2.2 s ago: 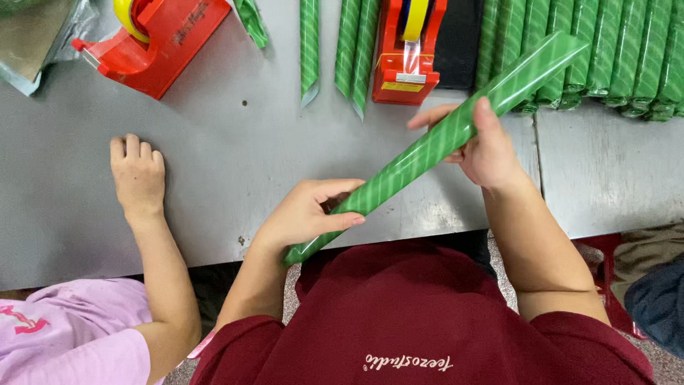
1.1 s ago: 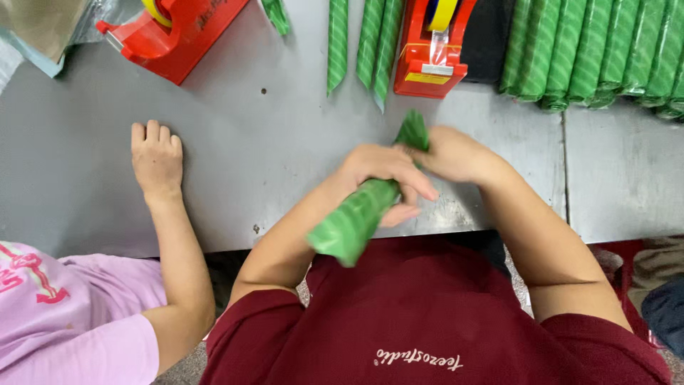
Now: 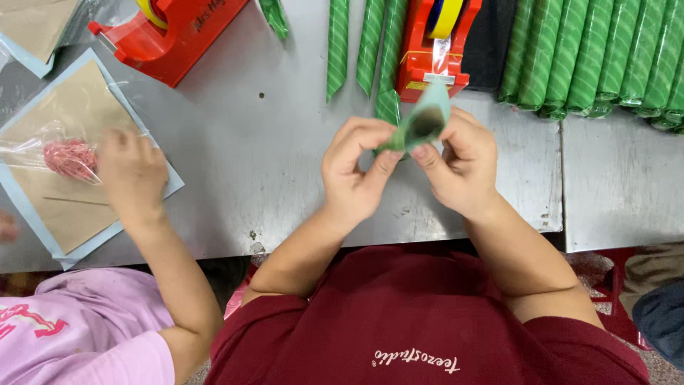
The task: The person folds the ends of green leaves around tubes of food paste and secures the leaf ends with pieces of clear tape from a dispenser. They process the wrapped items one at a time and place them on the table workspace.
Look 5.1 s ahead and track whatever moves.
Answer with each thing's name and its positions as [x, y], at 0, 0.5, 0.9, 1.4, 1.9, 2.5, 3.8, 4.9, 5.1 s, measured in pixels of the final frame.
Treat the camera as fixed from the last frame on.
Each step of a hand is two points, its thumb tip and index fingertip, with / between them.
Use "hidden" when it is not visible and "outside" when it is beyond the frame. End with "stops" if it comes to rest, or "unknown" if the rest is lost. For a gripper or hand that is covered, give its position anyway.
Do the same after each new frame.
green leaf-wrapped roll: [406, 128] [408, 111] [408, 107] [397, 149] [389, 128] [392, 143] [400, 126] [407, 150] [410, 139]
left hand: [401, 145]/[395, 136] [399, 141]/[392, 133] [392, 122]/[390, 121] [413, 187]/[412, 172] [397, 154]/[406, 155] [414, 187]/[421, 174] [405, 162]/[418, 163] [413, 161]/[428, 157] [409, 161]/[428, 119]
right hand: [408, 144]/[415, 140] [405, 139]/[414, 127] [409, 123]/[415, 122] [408, 147]/[390, 152] [411, 165]/[408, 127] [408, 172]/[400, 155] [409, 167]/[430, 95] [409, 195]/[412, 181] [416, 174]/[431, 164]

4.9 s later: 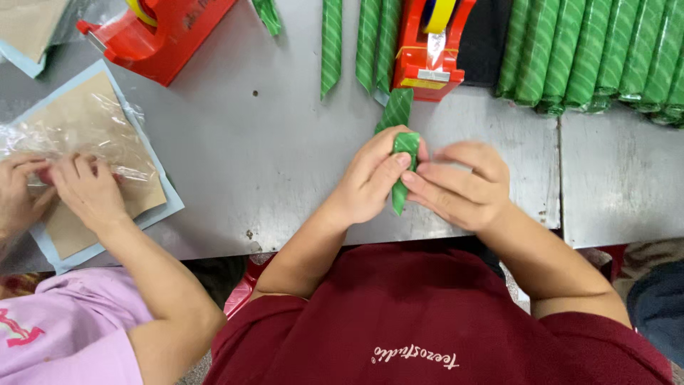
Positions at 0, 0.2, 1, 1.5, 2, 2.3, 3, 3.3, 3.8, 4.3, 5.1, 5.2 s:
green leaf-wrapped roll: [401, 144] [404, 133] [401, 151] [405, 143] [400, 134] [395, 131] [382, 147] [388, 164] [383, 164] [381, 139] [416, 181] [392, 110]
piece of clear tape: hidden hidden hidden hidden [431, 46] [438, 33] [440, 183] [442, 119] [415, 207] [392, 154] hidden hidden
left hand: [407, 155]/[422, 151] [403, 156]/[421, 112] [397, 146]/[378, 83] [410, 159]/[404, 111] [410, 144]/[420, 142] [391, 139]/[408, 137] [390, 159]/[404, 153] [420, 192]/[421, 139] [407, 187]/[421, 165] [402, 162]/[401, 125] [390, 186]/[416, 155] [383, 162]/[391, 113]
right hand: [403, 190]/[405, 176] [410, 168]/[425, 158] [418, 162]/[397, 116] [428, 169]/[392, 124] [452, 34]/[444, 46] [438, 54]/[443, 70] [447, 167]/[443, 174] [470, 137]/[453, 142] [442, 211]/[429, 221] [394, 165]/[413, 174] [500, 97]/[455, 113] [491, 111]/[448, 113]

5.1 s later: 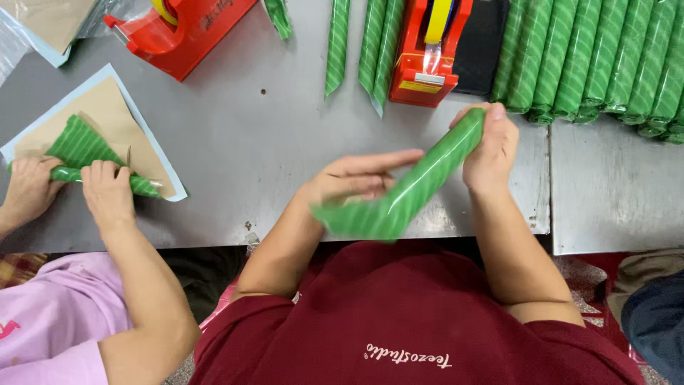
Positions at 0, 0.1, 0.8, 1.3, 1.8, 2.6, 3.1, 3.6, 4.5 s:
green leaf-wrapped roll: [417, 184] [396, 114] [425, 142] [415, 129] [433, 159] [413, 132] [433, 159] [435, 168] [425, 162]
left hand: [392, 186]/[418, 157] [386, 162]/[395, 116] [428, 160]/[432, 163] [416, 143]/[429, 147] [454, 208]/[450, 185] [399, 144]/[433, 127] [432, 173]/[438, 179] [428, 158]/[441, 146] [415, 162]/[442, 131]
right hand: [501, 105]/[457, 119] [492, 118]/[451, 119] [442, 124]/[407, 120] [433, 159]/[420, 111] [443, 160]/[431, 145] [419, 160]/[460, 86] [443, 145]/[425, 137] [419, 185]/[422, 134] [434, 168]/[434, 156]

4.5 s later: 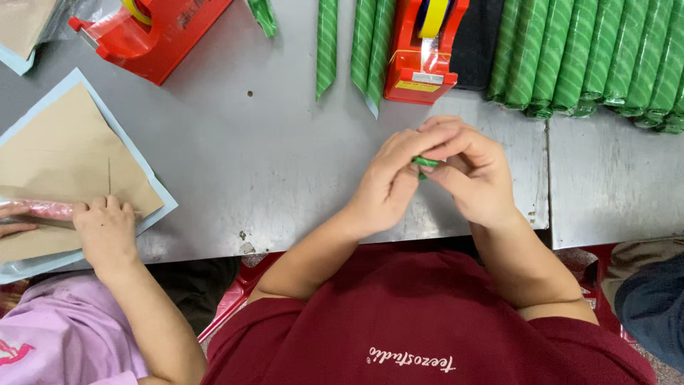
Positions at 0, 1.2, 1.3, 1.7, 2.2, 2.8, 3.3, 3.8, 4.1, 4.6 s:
green leaf-wrapped roll: [423, 165] [404, 159] [392, 157] [367, 146] [405, 174] [412, 179] [407, 182] [384, 156] [400, 148] [581, 85]
piece of clear tape: hidden [433, 46] [448, 38] [401, 192] [444, 188] [432, 212] [424, 212] [400, 171] hidden hidden
left hand: [413, 164]/[440, 133] [398, 157]/[421, 146] [387, 157]/[411, 146] [353, 151]/[379, 141] [410, 189]/[418, 165] [420, 208]/[411, 132] [412, 201]/[422, 164] [405, 168]/[399, 134] [407, 158]/[394, 132] [395, 147]/[388, 120]
right hand: [432, 171]/[433, 158] [444, 22]/[442, 38] [455, 24]/[452, 37] [409, 183]/[408, 190] [449, 181]/[447, 186] [451, 211]/[442, 217] [465, 225]/[450, 244] [393, 173]/[402, 181] [398, 165]/[408, 150] [504, 139]/[514, 132]

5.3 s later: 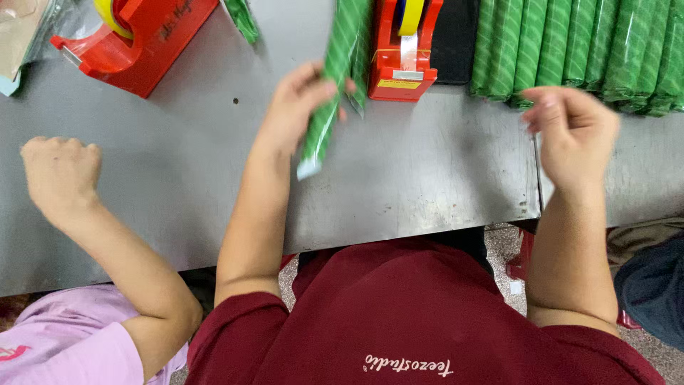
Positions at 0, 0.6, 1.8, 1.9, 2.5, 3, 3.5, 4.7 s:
green leaf-wrapped roll: [333, 80] [442, 163] [389, 160] [401, 174] [389, 138] [384, 122] [389, 137] [375, 128]
left hand: [330, 91]/[338, 71] [344, 225]/[362, 197] [395, 163]/[403, 145] [398, 171]/[415, 144] [386, 135]/[378, 128] [379, 132]/[375, 139] [375, 154]/[397, 138] [377, 140]/[394, 137]
right hand: [542, 91]/[528, 98] [478, 119]/[432, 149] [422, 170]/[425, 110] [407, 181]/[396, 143] [392, 137]/[398, 127] [394, 131]/[406, 134] [382, 154]/[362, 140] [402, 153]/[372, 120]

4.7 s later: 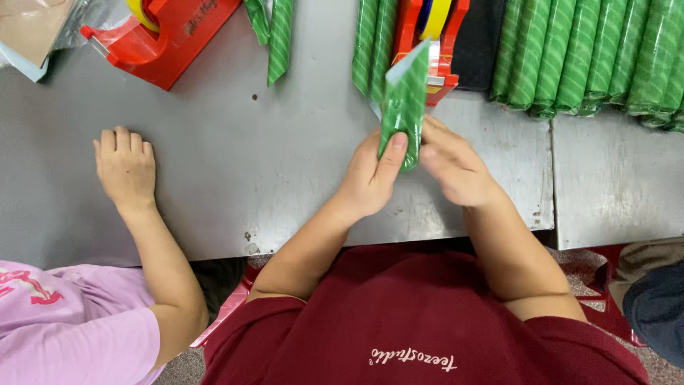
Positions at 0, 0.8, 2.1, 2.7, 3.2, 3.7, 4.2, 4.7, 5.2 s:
green leaf-wrapped roll: [403, 123] [414, 128] [414, 134] [411, 179] [399, 154] [408, 151] [402, 168] [410, 166] [403, 159]
left hand: [397, 138]/[413, 136] [418, 165]/[420, 170] [404, 160]/[418, 158] [392, 166]/[420, 148] [395, 149]/[417, 142] [401, 167]/[402, 110] [405, 166]/[401, 116] [404, 163]/[409, 111] [399, 167]/[409, 130]
right hand: [421, 152]/[393, 118] [429, 132]/[401, 135] [411, 163]/[397, 130] [404, 177]/[393, 140] [398, 182]/[402, 178] [416, 164]/[416, 137] [431, 170]/[414, 165] [421, 161]/[400, 123] [408, 168]/[402, 126]

